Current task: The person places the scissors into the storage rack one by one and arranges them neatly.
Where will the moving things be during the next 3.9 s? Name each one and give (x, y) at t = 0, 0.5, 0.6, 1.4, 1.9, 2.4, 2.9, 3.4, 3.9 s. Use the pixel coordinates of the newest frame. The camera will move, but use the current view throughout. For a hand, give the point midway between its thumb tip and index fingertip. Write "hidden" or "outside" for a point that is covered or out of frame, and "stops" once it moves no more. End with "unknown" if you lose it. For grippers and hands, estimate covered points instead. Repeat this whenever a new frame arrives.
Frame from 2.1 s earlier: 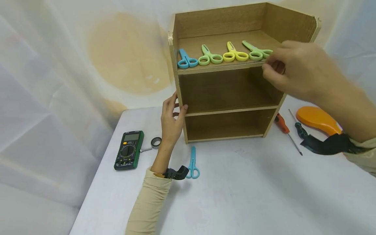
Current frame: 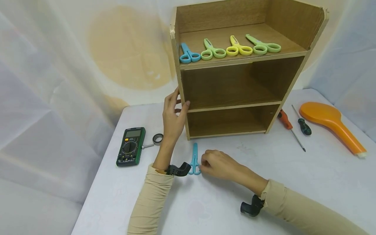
light blue scissors: (195, 161) (195, 162) (198, 163) (233, 155) (255, 141) (282, 116) (299, 78) (298, 57) (295, 48)
right hand: (203, 168) (205, 169) (207, 170) (243, 163) (267, 151) (296, 129) (312, 91) (313, 67) (315, 51)

